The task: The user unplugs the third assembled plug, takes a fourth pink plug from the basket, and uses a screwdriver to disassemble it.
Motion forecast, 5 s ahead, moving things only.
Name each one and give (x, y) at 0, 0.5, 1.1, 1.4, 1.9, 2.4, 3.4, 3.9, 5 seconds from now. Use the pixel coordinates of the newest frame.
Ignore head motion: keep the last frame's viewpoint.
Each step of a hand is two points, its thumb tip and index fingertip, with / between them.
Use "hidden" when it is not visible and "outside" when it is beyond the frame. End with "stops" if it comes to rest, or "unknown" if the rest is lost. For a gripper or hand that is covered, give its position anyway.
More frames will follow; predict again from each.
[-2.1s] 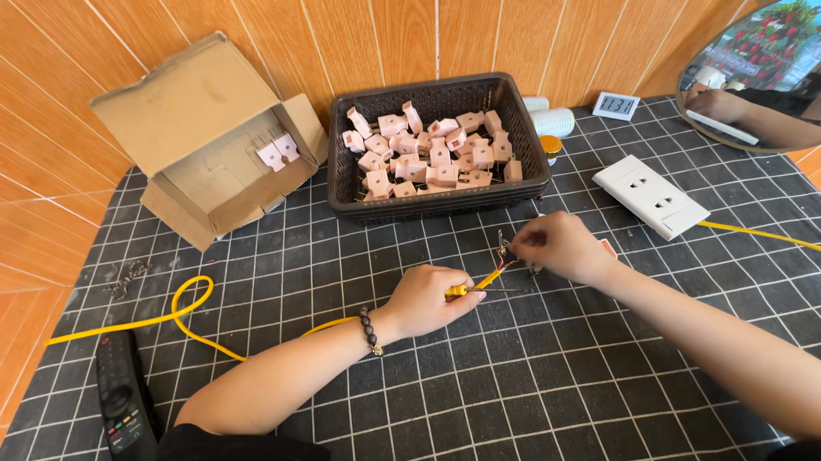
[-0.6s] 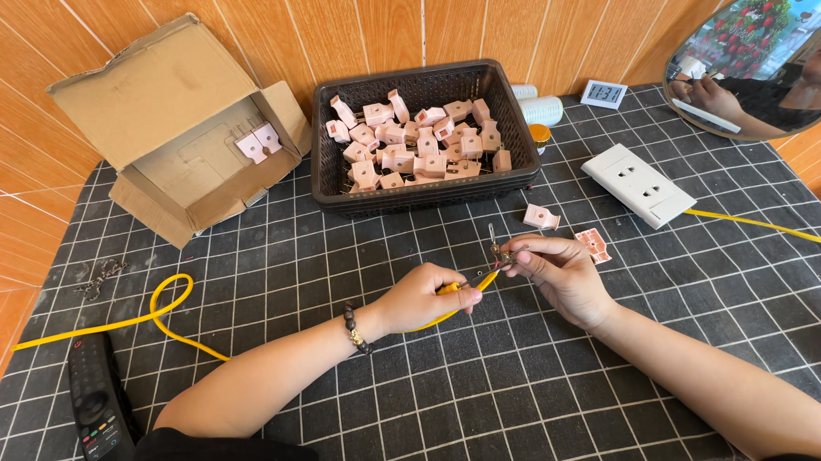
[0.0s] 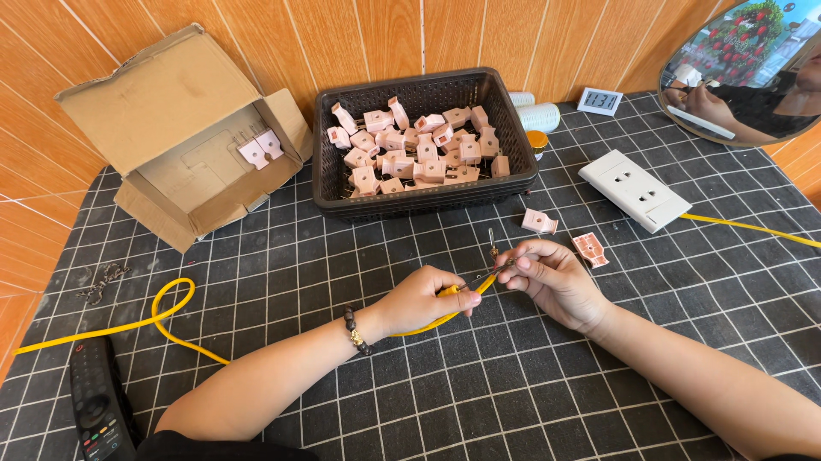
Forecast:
yellow and blue screwdriver: (450, 291) (443, 249) (423, 268) (425, 271) (442, 280) (447, 277) (456, 296) (455, 288) (423, 244)
yellow cable: (410, 333) (385, 326) (373, 332) (379, 332) (429, 323) (429, 322) (470, 303) (457, 310) (380, 321)
left hand: (475, 298)/(472, 317) (438, 277)/(444, 253) (439, 272)/(445, 272) (442, 273)/(442, 274) (455, 288)/(442, 263) (450, 290)/(457, 280) (463, 303)/(470, 295) (456, 301)/(457, 285) (418, 257)/(420, 241)
right hand: (520, 260)/(513, 253) (522, 258)/(511, 249) (516, 265)/(503, 259) (512, 266)/(501, 259) (507, 269)/(497, 262) (505, 269)/(496, 263) (509, 271)/(501, 266) (522, 270)/(516, 267) (503, 267)/(496, 265)

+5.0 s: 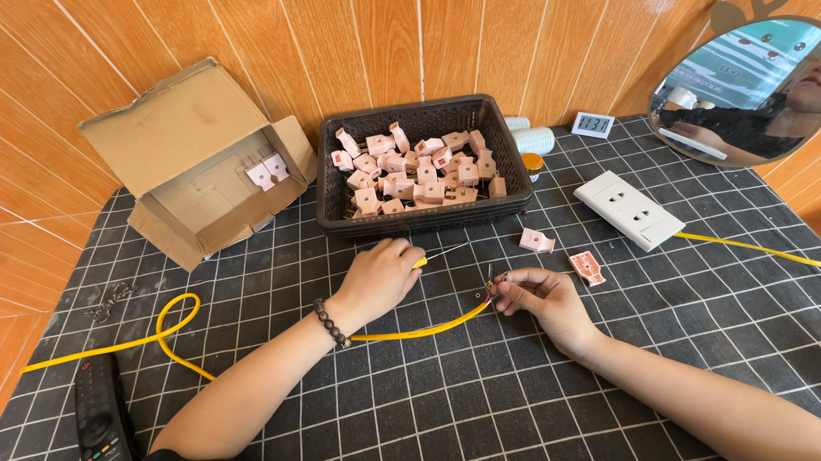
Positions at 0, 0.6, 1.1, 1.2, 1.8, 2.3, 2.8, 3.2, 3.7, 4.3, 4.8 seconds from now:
yellow cable: (378, 337) (309, 346) (314, 344) (314, 344) (310, 345) stops
pink plug shell half: (536, 241) (536, 241) (536, 241) (536, 241) (536, 241) (531, 243) (527, 242) (528, 248) (523, 255) (532, 260) (534, 256)
metal plug prong: (498, 284) (496, 286) (498, 284) (496, 282) (494, 277) (495, 279) (496, 281) (496, 280) (496, 281) (496, 279) (493, 255)
left hand: (416, 274)/(418, 259) (466, 334)/(451, 330) (464, 323)/(464, 326) (464, 316)/(466, 322) (461, 315)/(463, 325) (460, 316)/(461, 325) (461, 318)/(460, 328) (461, 318)/(460, 328) (460, 319)/(461, 327) (460, 318)/(462, 326) (462, 302)/(472, 300)
right hand: (498, 284)/(492, 281) (498, 283)/(491, 283) (504, 280)/(498, 278) (505, 277)/(499, 271) (543, 276)/(552, 247) (538, 263)/(549, 250) (531, 258)/(534, 243) (533, 256)/(529, 243) (525, 259)/(522, 247) (530, 263)/(528, 248) (538, 243)/(528, 245)

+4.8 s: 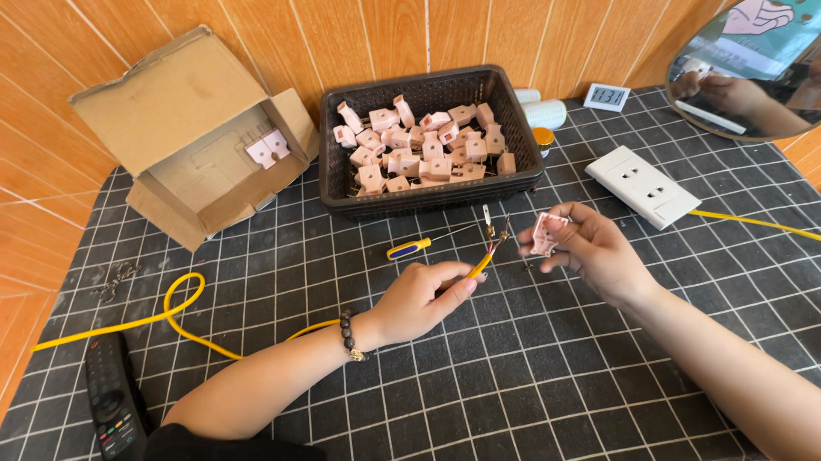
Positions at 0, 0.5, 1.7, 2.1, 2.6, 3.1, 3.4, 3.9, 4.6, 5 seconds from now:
yellow cable: (316, 327) (318, 327) (324, 330) (323, 329) (309, 333) (309, 333) (392, 344) (389, 343) (390, 354) (383, 354)
pink plug shell half: (548, 234) (502, 237) (500, 249) (501, 251) (486, 265) (486, 266) (484, 277) (482, 281) (478, 295) (478, 294)
left hand: (472, 281)/(482, 279) (465, 278)/(488, 268) (473, 292)/(494, 288) (473, 292)/(486, 282) (483, 288)/(480, 254) (482, 289)/(480, 268) (476, 267)/(485, 254) (473, 265)/(478, 253) (482, 273)/(487, 265) (479, 268)/(481, 262)
right hand: (551, 221)/(540, 222) (512, 251)/(487, 220) (497, 246)/(481, 238) (502, 243)/(482, 247) (484, 256)/(466, 260) (484, 257)/(466, 268) (476, 267)/(461, 277) (484, 260)/(461, 277) (478, 277)/(459, 293) (477, 275)/(461, 295)

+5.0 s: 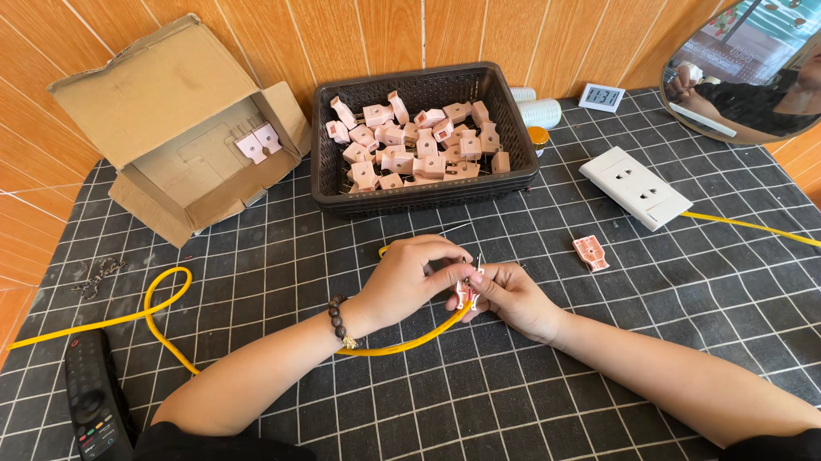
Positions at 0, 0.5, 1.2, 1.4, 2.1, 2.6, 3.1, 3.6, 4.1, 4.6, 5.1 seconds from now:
yellow cable: (372, 352) (372, 357) (380, 352) (381, 351) (388, 335) (192, 364) (392, 336) (204, 358) (303, 336) (206, 367) (292, 339)
pink plug shell half: (468, 292) (465, 298) (467, 296) (467, 293) (476, 261) (478, 262) (478, 264) (484, 259) stops
pink plug shell half: (591, 252) (591, 252) (591, 252) (591, 252) (591, 252) (591, 252) (591, 252) (591, 252) (575, 280) (557, 309) (504, 301)
left hand: (470, 266)/(472, 260) (471, 271)/(478, 265) (471, 270)/(477, 257) (470, 266)/(477, 254) (473, 283)/(483, 243) (471, 281)/(482, 246) (472, 286)/(488, 244) (475, 269)/(489, 225) (607, 281)/(599, 261) (555, 322)/(573, 299) (492, 321)/(505, 304)
right hand: (468, 273)/(452, 294) (461, 284)/(451, 303) (463, 281)/(450, 293) (462, 281)/(452, 293) (467, 260)/(454, 267) (462, 260)/(453, 269) (468, 258)/(462, 273) (480, 248)/(468, 258) (473, 251)/(467, 259) (467, 268)/(463, 265) (470, 277)/(465, 263)

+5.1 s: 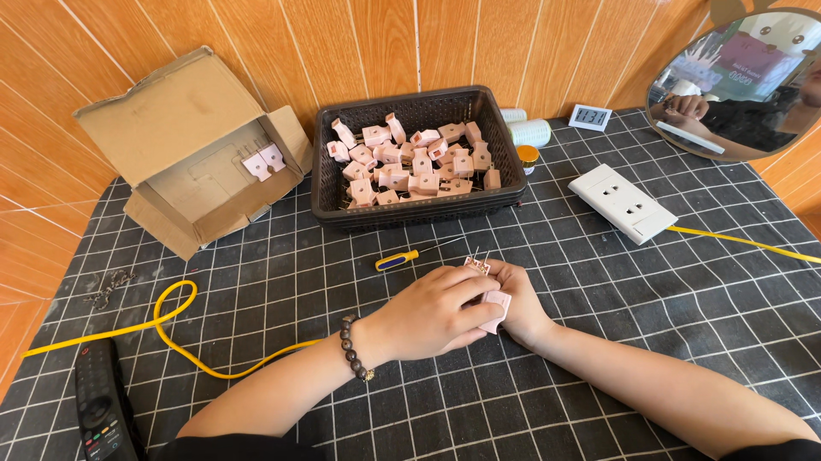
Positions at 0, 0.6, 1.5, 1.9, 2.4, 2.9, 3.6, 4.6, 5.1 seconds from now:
yellow cable: (293, 347) (368, 342) (376, 342) (379, 335) (367, 365) (362, 384) (358, 374) stops
pink plug shell half: (476, 266) (481, 278) (474, 288) hidden hidden hidden hidden hidden hidden
pink plug shell half: (494, 310) (467, 270) (472, 277) (473, 273) (464, 297) (462, 310) (454, 298) stops
small screw: hidden hidden hidden hidden hidden (509, 277) (509, 277) (505, 277) (486, 275)
left hand: (483, 329)/(494, 312) (454, 291)/(471, 269) (462, 295)/(472, 282) (458, 294)/(470, 282) (465, 279)/(448, 265) (472, 302)/(441, 311) (472, 280)/(457, 305) (472, 280)/(447, 310) (469, 273)/(452, 306)
right hand: (463, 288)/(459, 275) (470, 268)/(462, 279) (465, 282)/(458, 281) (469, 280)/(455, 269) (445, 312)/(442, 300) (442, 325)/(436, 300) (515, 284)/(510, 273) (508, 283)/(503, 272) (494, 278)/(490, 275)

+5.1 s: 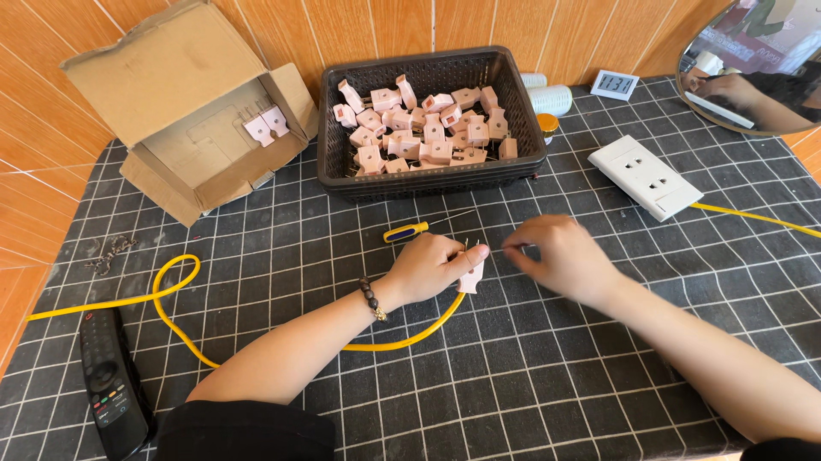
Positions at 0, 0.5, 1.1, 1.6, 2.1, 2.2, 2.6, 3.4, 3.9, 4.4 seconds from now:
yellow cable: (367, 347) (370, 347) (370, 346) (373, 348) (368, 350) (368, 349) (367, 349) (370, 349) (369, 344) (384, 292)
pink plug shell half: (471, 277) (470, 279) (468, 278) (473, 276) (470, 269) (470, 270) (470, 270) (473, 270) (470, 262) (505, 230)
small screw: (502, 250) (475, 266) (471, 268) (470, 267) (468, 267) (468, 268) (468, 269) (472, 269) (468, 259) (508, 228)
left hand: (484, 248)/(464, 281) (486, 242)/(460, 281) (490, 241)/(462, 281) (486, 243)/(461, 280) (479, 238)/(457, 275) (480, 239)/(459, 276) (480, 241)/(457, 276) (484, 237)/(464, 277) (480, 231)/(455, 269) (414, 249)/(414, 226)
right hand: (508, 254)/(504, 250) (480, 268)/(473, 265) (476, 268)/(476, 267) (473, 272)/(482, 252) (483, 265)/(479, 256) (483, 264)/(480, 258) (489, 264)/(487, 261) (467, 263)/(468, 277) (489, 264)/(463, 258) (500, 228)/(492, 228)

